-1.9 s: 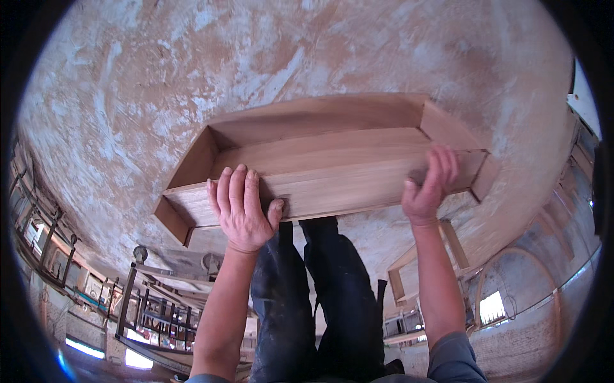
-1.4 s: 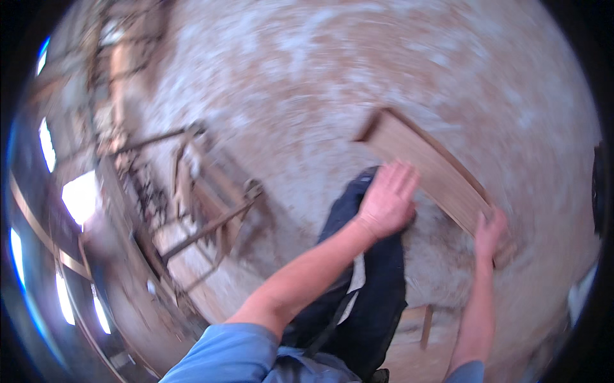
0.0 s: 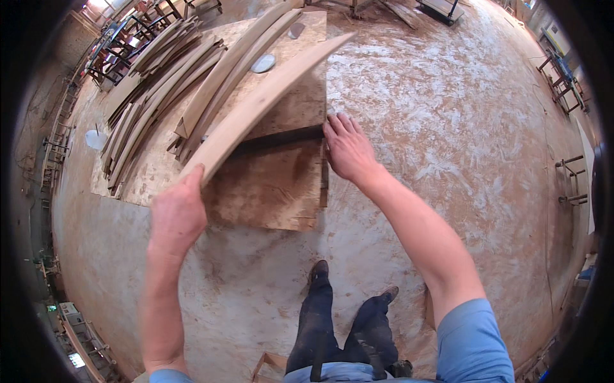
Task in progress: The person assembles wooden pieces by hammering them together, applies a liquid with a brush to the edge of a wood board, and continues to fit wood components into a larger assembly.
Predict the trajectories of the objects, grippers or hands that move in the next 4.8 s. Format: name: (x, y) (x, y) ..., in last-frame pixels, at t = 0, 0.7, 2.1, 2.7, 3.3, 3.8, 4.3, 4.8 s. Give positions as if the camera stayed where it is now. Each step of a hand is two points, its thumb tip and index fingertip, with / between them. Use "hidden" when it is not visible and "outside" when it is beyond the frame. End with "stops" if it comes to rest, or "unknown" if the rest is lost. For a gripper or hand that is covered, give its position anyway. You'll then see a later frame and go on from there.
wooden drawer with curved panels: (429, 306) (429, 306) (429, 306) (405, 285) stops
claw hammer with dark handle: (269, 142) (273, 222) (416, 335) (404, 299) (410, 296) (409, 331) (417, 314) (416, 309)
long curved wooden slat: (261, 103) (266, 77) hidden hidden hidden hidden hidden hidden
left hand: (194, 195)/(197, 172) (167, 164)/(179, 139) (436, 287)/(452, 280) (431, 289)/(442, 290) (437, 288)/(446, 289) (438, 285)/(449, 286) stops
right hand: (331, 147)/(330, 126) (342, 225)/(349, 220) (417, 333)/(412, 336) (411, 289)/(409, 286) (416, 279)/(412, 280) (411, 329)/(407, 330) (416, 310)/(418, 311) (415, 310)/(417, 311)

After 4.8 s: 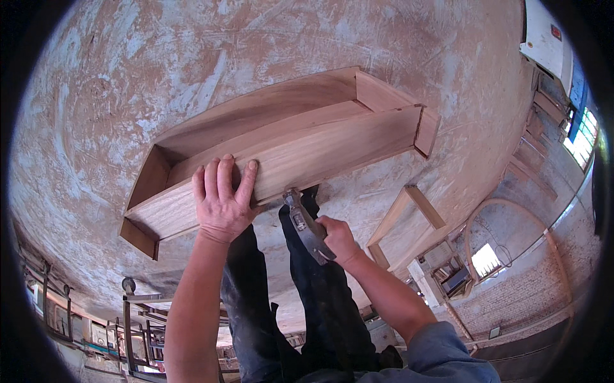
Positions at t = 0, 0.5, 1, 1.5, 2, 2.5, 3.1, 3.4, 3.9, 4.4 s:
wooden drawer with curved panels: (278, 153) (312, 151) (315, 141) (267, 160) (247, 169) (245, 170) (267, 170) (293, 92) (262, 70) (255, 52)
claw hammer with dark handle: (312, 232) (352, 211) (377, 204) (309, 238) (263, 244) (254, 243) (361, 241) (359, 249) (346, 252) (337, 250)
left hand: (253, 197)/(251, 162) (247, 193)/(245, 158) (240, 189)/(236, 153) (216, 210)/(168, 200) (190, 214)/(157, 211) (187, 213)/(157, 208) (245, 185)/(237, 147) (200, 138)/(192, 57) (173, 61)/(180, 15) (160, 45)/(174, 7)
right hand: (314, 234)/(317, 227) (329, 219)/(335, 215) (360, 197)/(359, 204) (310, 248)/(314, 236) (259, 251)/(268, 236) (246, 253)/(263, 241) (355, 238)/(355, 235) (352, 239)/(351, 243) (341, 237)/(339, 248) (332, 235)/(329, 243)

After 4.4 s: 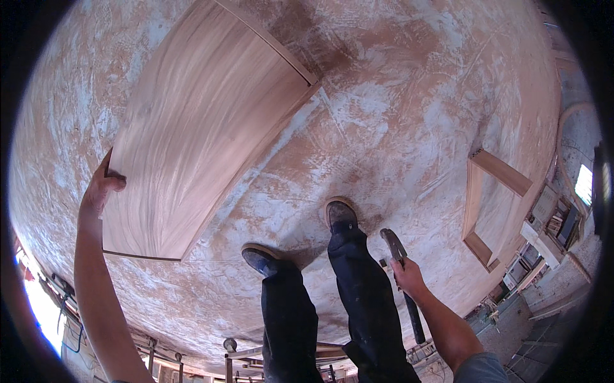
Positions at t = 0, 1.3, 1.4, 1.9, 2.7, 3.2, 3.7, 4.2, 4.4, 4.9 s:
wooden drawer with curved panels: (201, 129) (201, 131) (201, 133) (205, 132) (213, 138) (206, 135) (182, 145) (182, 145) (182, 145) (181, 150)
claw hammer with dark handle: (403, 276) (391, 135) (391, 136) (392, 137) (385, 147) (407, 186) (270, 212) (187, 301) (199, 305) (209, 288)
left hand: (118, 184)/(118, 146) (126, 188)/(115, 153) (126, 188)/(116, 154) (126, 187)/(116, 153) (133, 182)/(122, 155) (137, 144)/(128, 134) (227, 242)/(212, 210) (197, 312)/(200, 307) (202, 306)/(207, 305) (209, 289)/(216, 288)
right hand: (391, 260)/(394, 269) (373, 90)/(371, 108) (371, 92)/(369, 109) (369, 97)/(366, 112) (369, 106)/(371, 123) (398, 180)/(400, 177) (269, 222)/(265, 206) (216, 247)/(198, 214) (214, 223)/(188, 198) (217, 205)/(184, 185)

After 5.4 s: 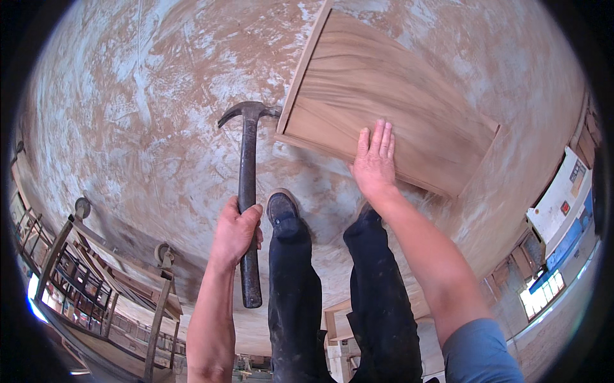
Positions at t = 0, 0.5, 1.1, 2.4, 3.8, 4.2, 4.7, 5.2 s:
wooden drawer with curved panels: (386, 105) (401, 116) (423, 132) (416, 126) (408, 123) (403, 120) (394, 111) (394, 111)
claw hammer with dark handle: (248, 196) (244, 220) (469, 253) (442, 234) (444, 241) (442, 244) (469, 237) (314, 210)
left hand: (257, 206)/(252, 208) (259, 237)/(253, 239) (394, 194)/(378, 196) (378, 160)/(376, 163) (382, 165)/(383, 167) (382, 165)/(384, 168) (447, 242)/(433, 220) (331, 230)/(317, 217)
right hand: (348, 163)/(365, 128) (335, 166)/(363, 127) (481, 232)/(474, 236) (450, 211)/(442, 219) (451, 224)/(441, 231) (451, 225)/(441, 231) (477, 227)/(467, 230) (379, 217)/(394, 184)

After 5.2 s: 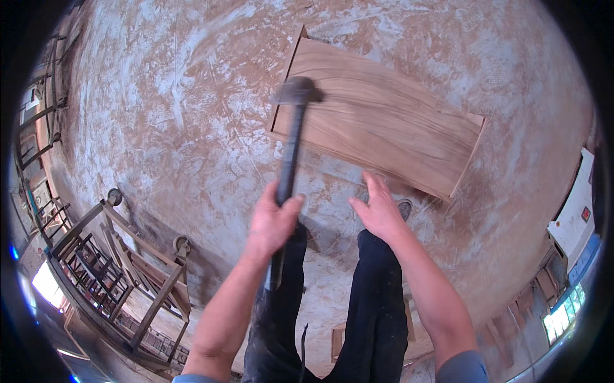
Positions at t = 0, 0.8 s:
claw hammer with dark handle: (286, 182) (244, 183)
left hand: (298, 198)/(291, 190) (249, 180)/(252, 182)
right hand: (352, 199)/(366, 172) (327, 162)/(340, 128)

